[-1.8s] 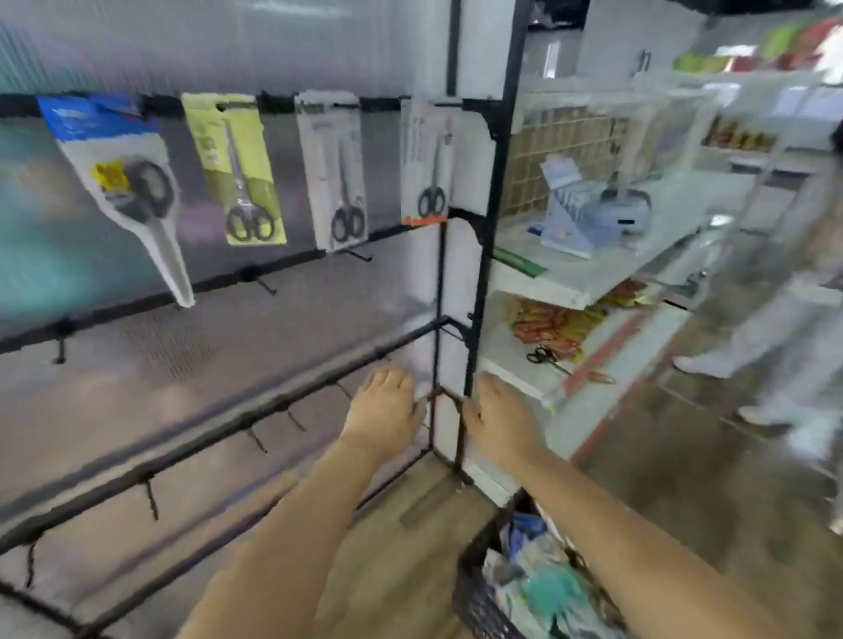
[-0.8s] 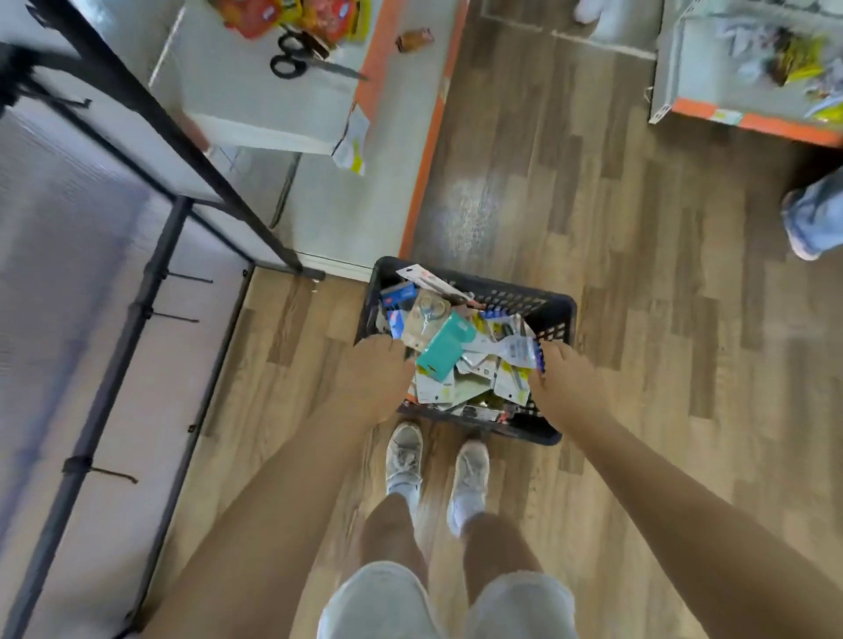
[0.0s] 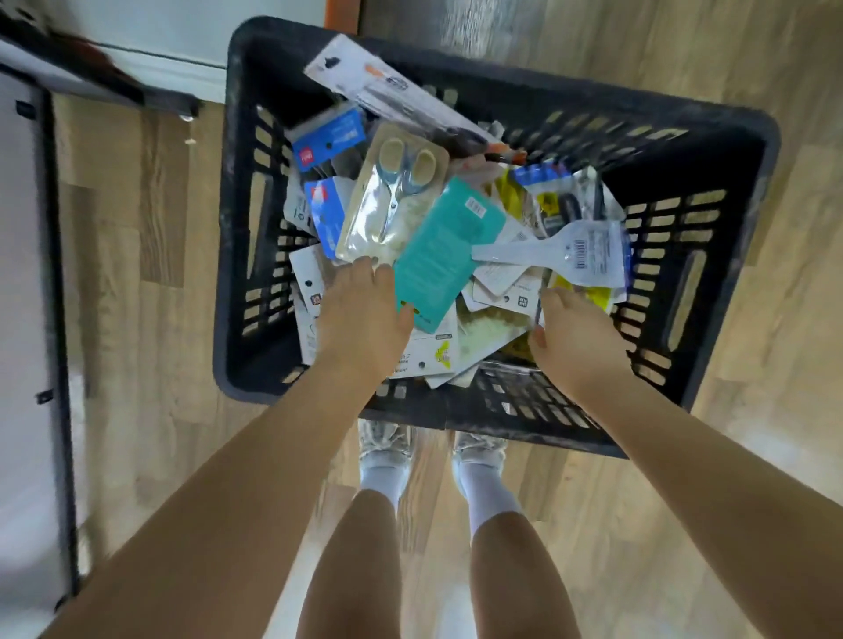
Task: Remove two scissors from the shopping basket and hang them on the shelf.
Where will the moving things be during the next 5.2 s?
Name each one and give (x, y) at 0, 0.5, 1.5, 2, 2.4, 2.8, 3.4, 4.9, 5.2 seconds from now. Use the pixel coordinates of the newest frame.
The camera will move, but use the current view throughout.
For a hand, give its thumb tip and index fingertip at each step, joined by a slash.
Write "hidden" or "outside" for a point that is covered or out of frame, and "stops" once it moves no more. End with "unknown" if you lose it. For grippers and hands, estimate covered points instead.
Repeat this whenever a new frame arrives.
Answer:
teal scissors in green and black pack: (445, 253) (451, 237) (421, 277) (370, 301) hidden hidden hidden hidden hidden
black scissors in tapered blue-topped pouch: (566, 253) (570, 237) (596, 291) outside hidden hidden hidden hidden hidden
left hand: (406, 293)/(384, 268) (473, 284)/(424, 228) (423, 310)/(432, 284) (371, 374)/(383, 331) unknown
right hand: (536, 321)/(542, 287) (540, 283)/(555, 229) (598, 228)/(569, 238) outside/(792, 57) unknown

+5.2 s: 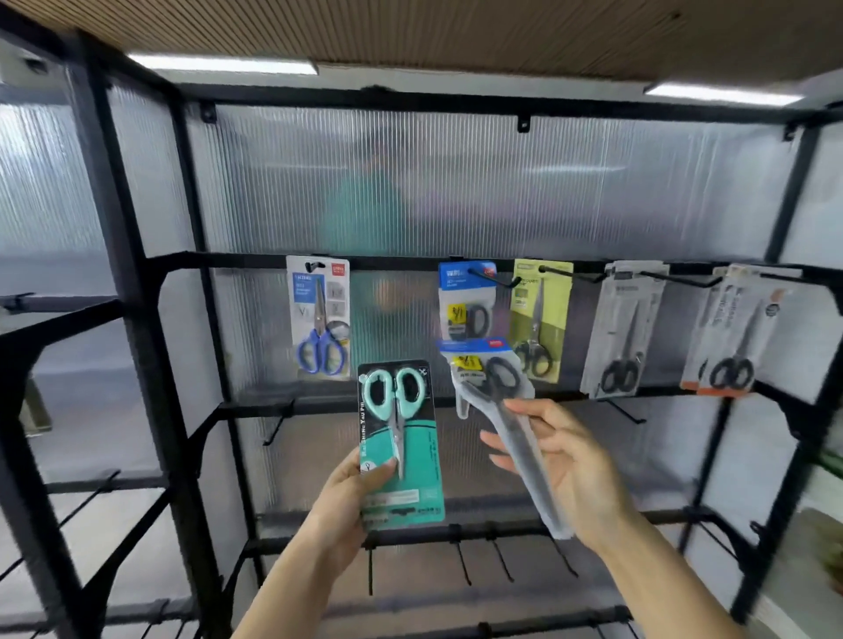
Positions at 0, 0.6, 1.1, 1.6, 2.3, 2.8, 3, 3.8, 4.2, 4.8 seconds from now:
teal scissors in green and black pack: (400, 444) (423, 424) (449, 372) (453, 369) (460, 366) (437, 344) (434, 342) (356, 465) (310, 451) (275, 492)
black scissors in tapered blue-topped pouch: (504, 411) (541, 363) (504, 348) (498, 365) (504, 362) (474, 332) (470, 329) stops
left hand: (398, 469)/(407, 453) (422, 447)/(429, 433) (458, 388)/(464, 378) (480, 385)/(474, 379) (487, 383)/(482, 376) (458, 348)/(453, 352) (452, 347)/(449, 350) (354, 459)/(359, 455) (260, 479)/(222, 453) (267, 519)/(276, 509)
right hand: (512, 431)/(501, 409) (541, 364)/(573, 328) (500, 346)/(504, 336) (523, 320)/(522, 324) (518, 279)/(521, 296) (483, 265)/(493, 286) (478, 263)/(492, 284) (369, 430)/(350, 385) (334, 442)/(345, 445) (314, 436)/(315, 437)

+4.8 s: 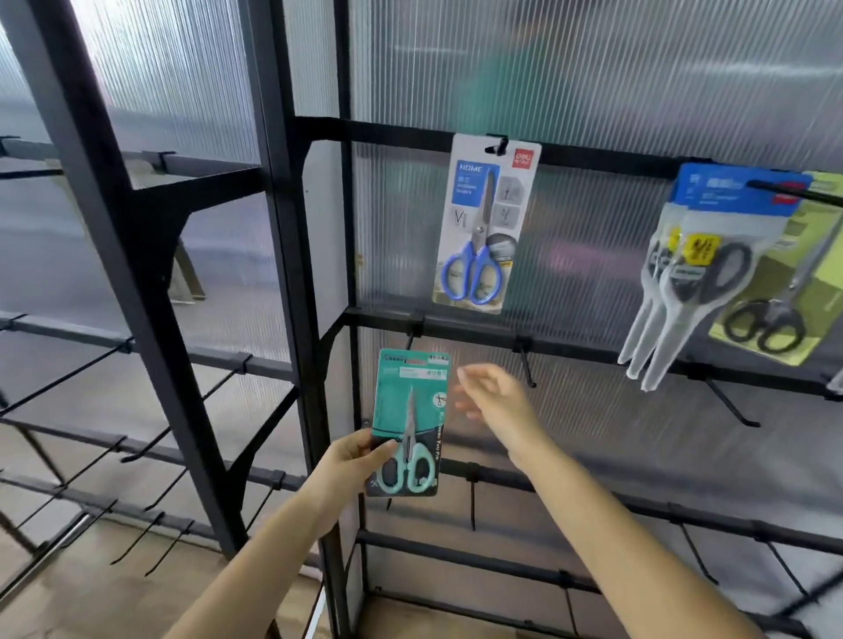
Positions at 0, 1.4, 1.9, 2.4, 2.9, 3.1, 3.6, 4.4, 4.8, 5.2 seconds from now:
teal scissors in green and black pack: (408, 423) (408, 366) stops
left hand: (394, 446)/(404, 438) (387, 411)/(382, 412) (621, 550)/(613, 515) outside outside outside outside outside outside outside
right hand: (456, 371)/(456, 371) (455, 363)/(459, 357) (672, 551)/(689, 517) outside outside outside outside outside outside outside

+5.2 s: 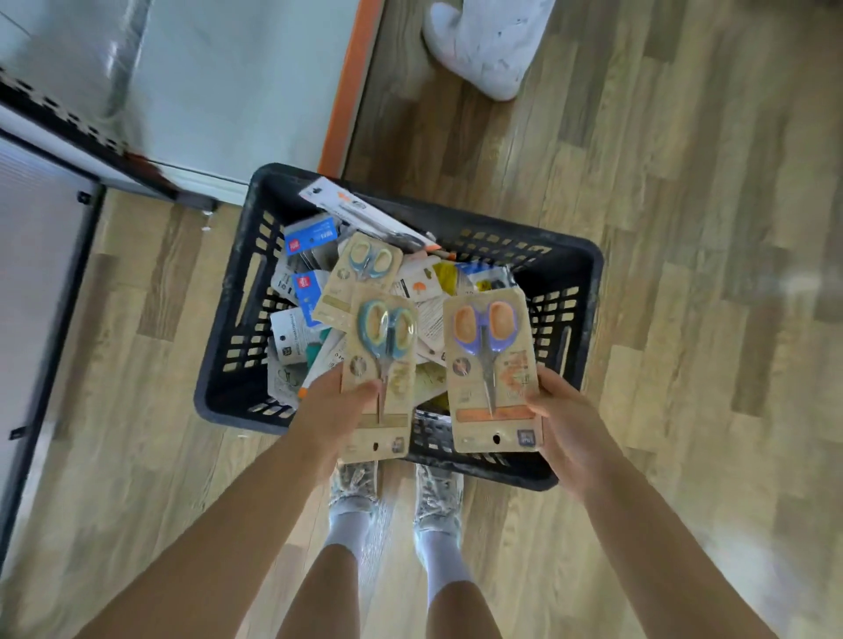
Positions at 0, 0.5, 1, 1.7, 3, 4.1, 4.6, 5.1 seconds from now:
turquoise scissors on beige card: (378, 378) (372, 376) (301, 316) hidden hidden hidden hidden hidden
purple scissors on beige card: (491, 372) (475, 382) (505, 323) hidden hidden hidden hidden hidden
left hand: (378, 385)/(389, 373) (371, 391)/(389, 362) (322, 364)/(343, 294) unknown
right hand: (519, 396)/(498, 370) (521, 402)/(494, 379) (571, 255)/(537, 247) unknown

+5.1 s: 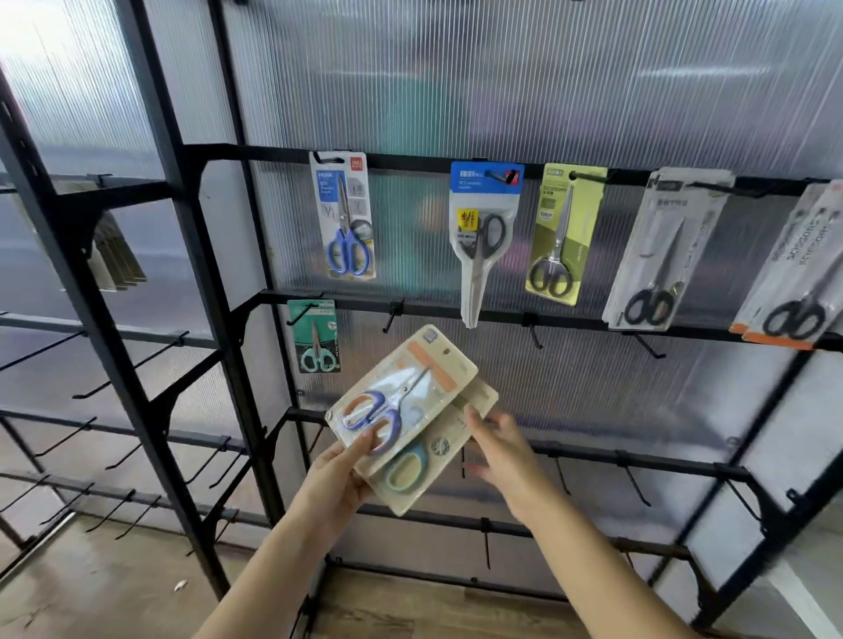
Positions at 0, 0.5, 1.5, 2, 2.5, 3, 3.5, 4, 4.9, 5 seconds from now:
turquoise scissors on beige card: (428, 455) (481, 470) (418, 386) (413, 375) (419, 361) (421, 351) (421, 355) (403, 376) (381, 371) (383, 365)
purple scissors on beige card: (400, 399) (439, 440) (350, 378) (350, 367) (366, 367) (375, 346) (388, 333) (370, 300) stops
left hand: (377, 434)/(393, 431) (411, 458)/(411, 457) (346, 398)/(348, 404) (353, 391)/(355, 399) (364, 392)/(369, 391) (376, 366)/(380, 365) (385, 356)/(374, 356) (388, 397)/(394, 399) (368, 393)/(373, 391) (372, 387)/(377, 386)
right hand: (461, 410)/(464, 410) (461, 415)/(461, 400) (416, 345)/(414, 347) (408, 342)/(405, 343) (419, 327)/(416, 324) (424, 317)/(422, 317) (430, 329)/(430, 325) (411, 340)/(411, 336) (399, 324)/(397, 324) (400, 319)/(398, 322)

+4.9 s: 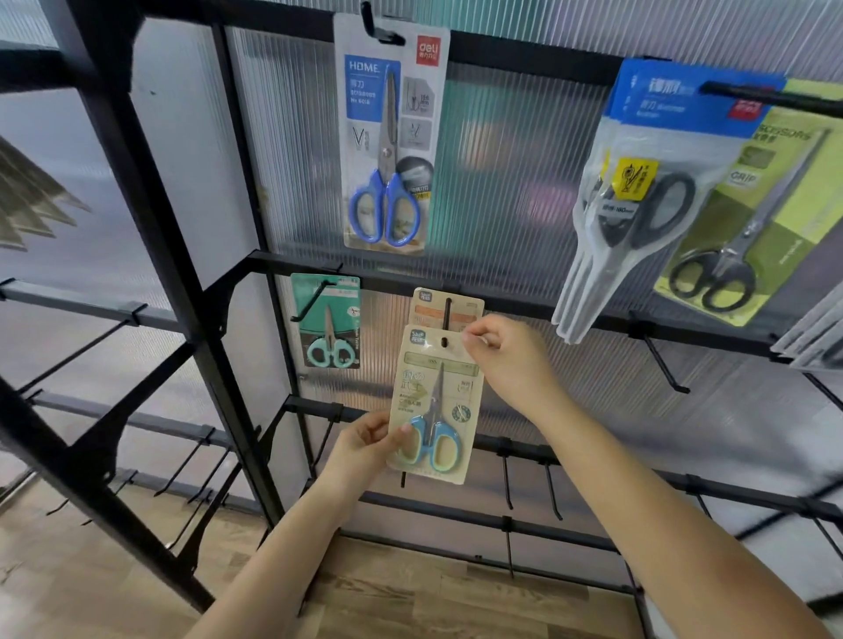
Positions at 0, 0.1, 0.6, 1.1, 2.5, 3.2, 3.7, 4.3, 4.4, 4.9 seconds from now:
turquoise scissors on beige card: (436, 403) (436, 390) (440, 341) (442, 346) hidden hidden hidden hidden hidden hidden
left hand: (411, 427)/(415, 417) (414, 413)/(418, 408) (422, 365)/(415, 361) (433, 416)/(425, 413) outside outside outside outside outside outside
right hand: (464, 330)/(457, 328) (463, 321)/(457, 322) (465, 301)/(467, 305) (583, 436)/(590, 400) outside outside outside outside outside outside

